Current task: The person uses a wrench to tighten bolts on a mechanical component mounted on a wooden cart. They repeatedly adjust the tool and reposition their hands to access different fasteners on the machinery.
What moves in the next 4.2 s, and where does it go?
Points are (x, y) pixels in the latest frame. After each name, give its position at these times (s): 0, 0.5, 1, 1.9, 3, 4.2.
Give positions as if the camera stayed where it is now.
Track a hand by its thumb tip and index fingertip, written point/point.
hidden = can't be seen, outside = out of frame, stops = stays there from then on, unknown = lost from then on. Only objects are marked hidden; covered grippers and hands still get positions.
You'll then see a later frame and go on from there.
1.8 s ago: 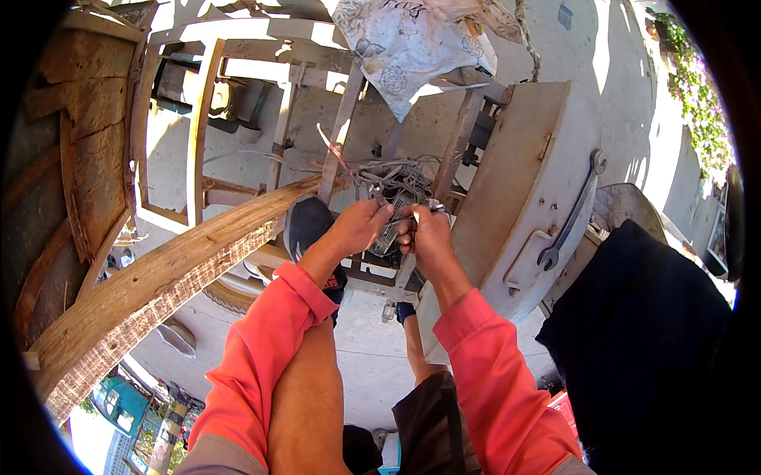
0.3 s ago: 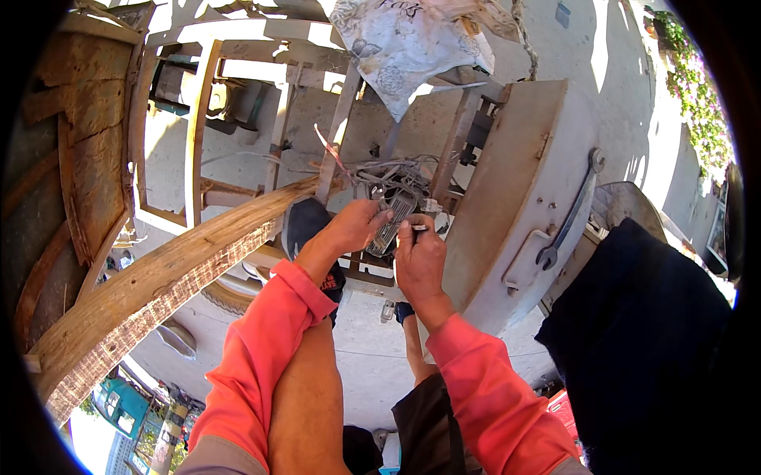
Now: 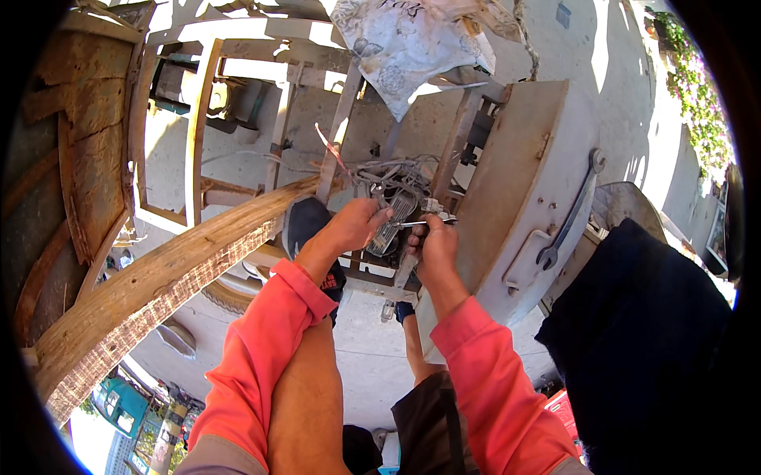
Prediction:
right hand: (428, 214)/(422, 224) (420, 220)/(416, 223) (395, 219)/(398, 217) (421, 221)/(420, 226) (424, 219)/(420, 222) (418, 217)/(409, 234)

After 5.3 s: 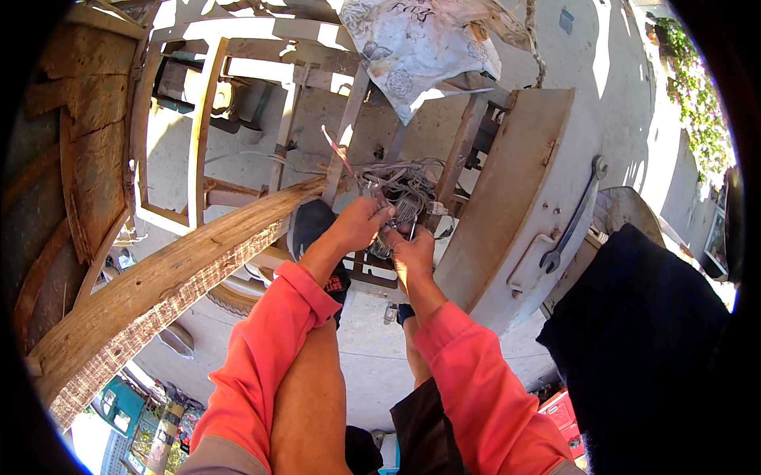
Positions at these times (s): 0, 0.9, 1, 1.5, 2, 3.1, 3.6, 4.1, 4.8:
silver open-end wrench: (382, 201) (381, 200) (380, 200) (381, 200) (380, 200) (378, 200) (377, 200) (371, 194) (369, 192)
small thin metal wrench: (413, 232) (417, 229) (416, 228) (414, 228) (416, 230) (453, 231) (418, 216) (421, 224) (399, 219)
right hand: (392, 226)/(394, 229) (392, 225)/(395, 228) (392, 224)/(395, 227) (391, 224)/(394, 228) (392, 225)/(396, 229) (429, 230)/(435, 247) (400, 217)/(399, 225) (403, 226)/(410, 227) (387, 216)/(390, 225)

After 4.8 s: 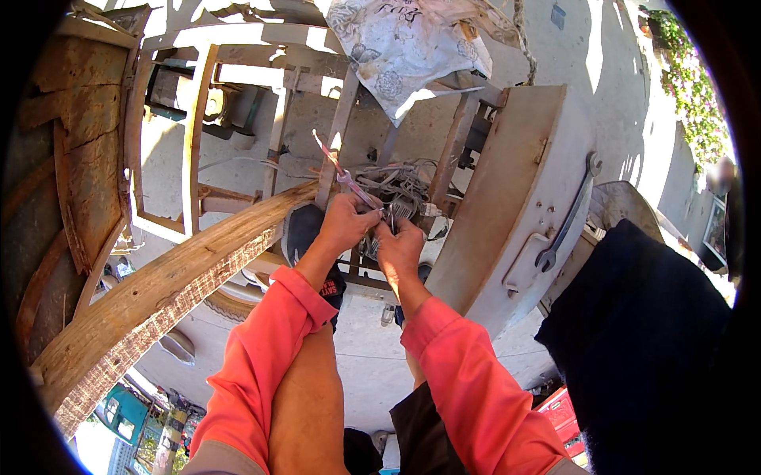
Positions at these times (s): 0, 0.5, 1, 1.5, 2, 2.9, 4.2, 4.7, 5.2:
silver open-end wrench: (361, 195) (362, 194) (363, 193) (361, 194) (362, 195) (364, 195) (350, 214) stops
small thin metal wrench: (392, 221) (396, 222) (398, 220) (397, 220) (399, 224) (400, 223) (392, 228) (396, 225) (525, 229)
left hand: (379, 214)/(380, 208) (380, 212)/(381, 207) (383, 212)/(383, 207) (383, 213)/(384, 207) (383, 210)/(386, 207) (382, 206)/(382, 209) (373, 230)/(367, 232) (372, 231)/(362, 230) (371, 234)/(360, 234)
right hand: (380, 219)/(384, 227) (382, 219)/(388, 226) (383, 218)/(389, 226) (384, 218)/(389, 224) (387, 223)/(391, 225) (387, 225)/(393, 227) (378, 233)/(381, 245) (382, 231)/(383, 241) (503, 223)/(503, 233)

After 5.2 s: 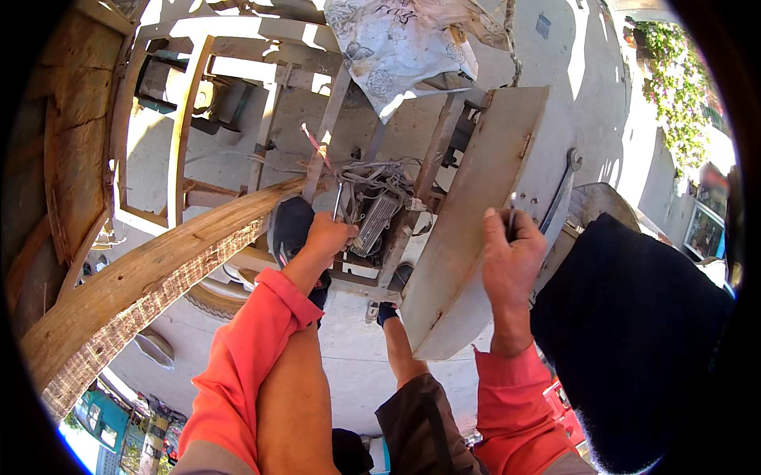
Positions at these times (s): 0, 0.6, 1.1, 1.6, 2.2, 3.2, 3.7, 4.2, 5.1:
silver open-end wrench: (337, 207) (341, 207) (342, 207) (343, 207) (346, 188) (344, 182) (344, 183) (355, 179) (358, 172)
small thin metal wrench: (511, 218) (549, 212) (400, 199) (370, 202) (378, 201) (375, 199) (378, 201) (388, 186) (381, 193)
left hand: (357, 229)/(345, 229) (361, 229)/(348, 229) (361, 231)/(353, 232) (359, 233)/(351, 231) (363, 204)/(352, 211) (364, 199)/(351, 203) (364, 202)/(359, 201) (368, 201)/(356, 200) (359, 188)/(351, 191)
right hand: (490, 212)/(489, 224) (534, 207)/(538, 210) (385, 203)/(384, 216) (376, 213)/(379, 202) (380, 213)/(382, 210) (369, 207)/(369, 211) (376, 209)/(377, 211) (386, 196)/(390, 196) (382, 201)/(385, 202)

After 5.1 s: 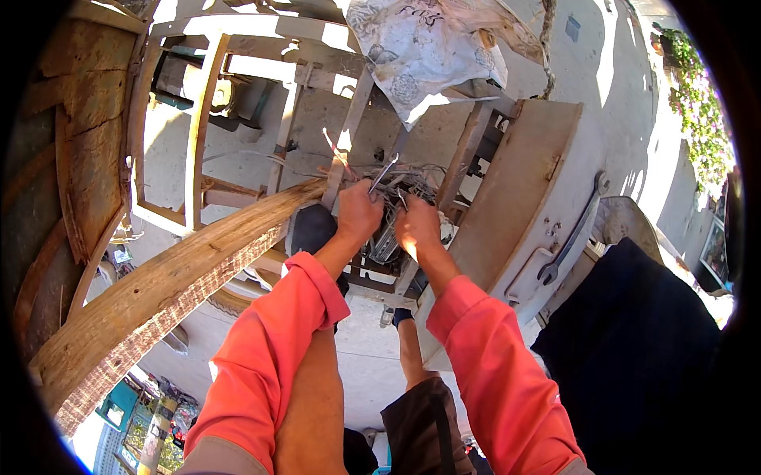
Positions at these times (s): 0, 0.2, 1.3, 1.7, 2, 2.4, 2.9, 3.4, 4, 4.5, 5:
silver open-end wrench: (379, 178) (380, 177) (395, 183) (393, 180) (390, 179) (403, 183) (373, 173) (367, 164) (389, 174) (399, 186) (386, 182)
left hand: (380, 195)/(372, 197) (380, 192)/(373, 196) (389, 206)/(384, 202) (389, 208)/(382, 199) (387, 211)/(379, 199) (390, 206)/(386, 198) (374, 200)/(366, 196) (377, 191)/(364, 193) (390, 198)/(384, 194) (386, 209)/(385, 206) (382, 205)/(376, 204)

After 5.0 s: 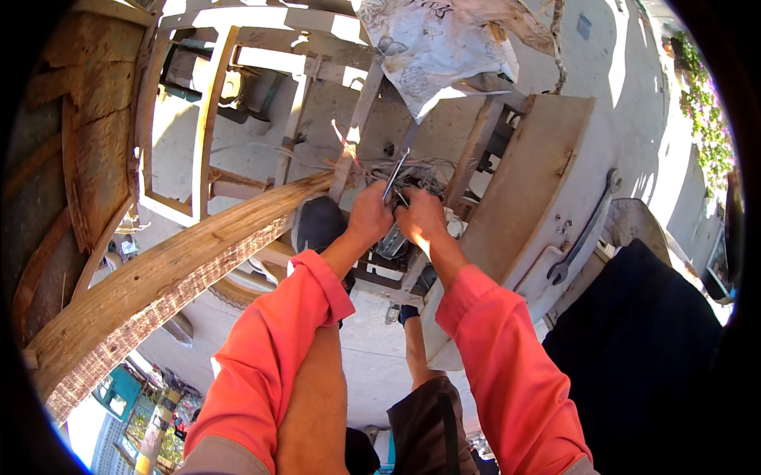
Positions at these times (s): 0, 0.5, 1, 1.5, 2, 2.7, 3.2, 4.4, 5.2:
silver open-end wrench: (395, 176) (393, 172) (388, 173) (382, 178) (377, 179) (370, 166) (378, 174) (358, 191) (361, 194)
small thin metal wrench: (403, 199) (404, 193) (410, 192) (412, 192) (421, 187) stops
left hand: (390, 200)/(384, 198) (391, 198)/(385, 198) (393, 204)/(388, 195) (395, 206)/(386, 199) (393, 197)/(386, 200) (377, 189)/(368, 190) (374, 185)/(378, 206) (378, 192)/(378, 188) (377, 193)/(383, 191)

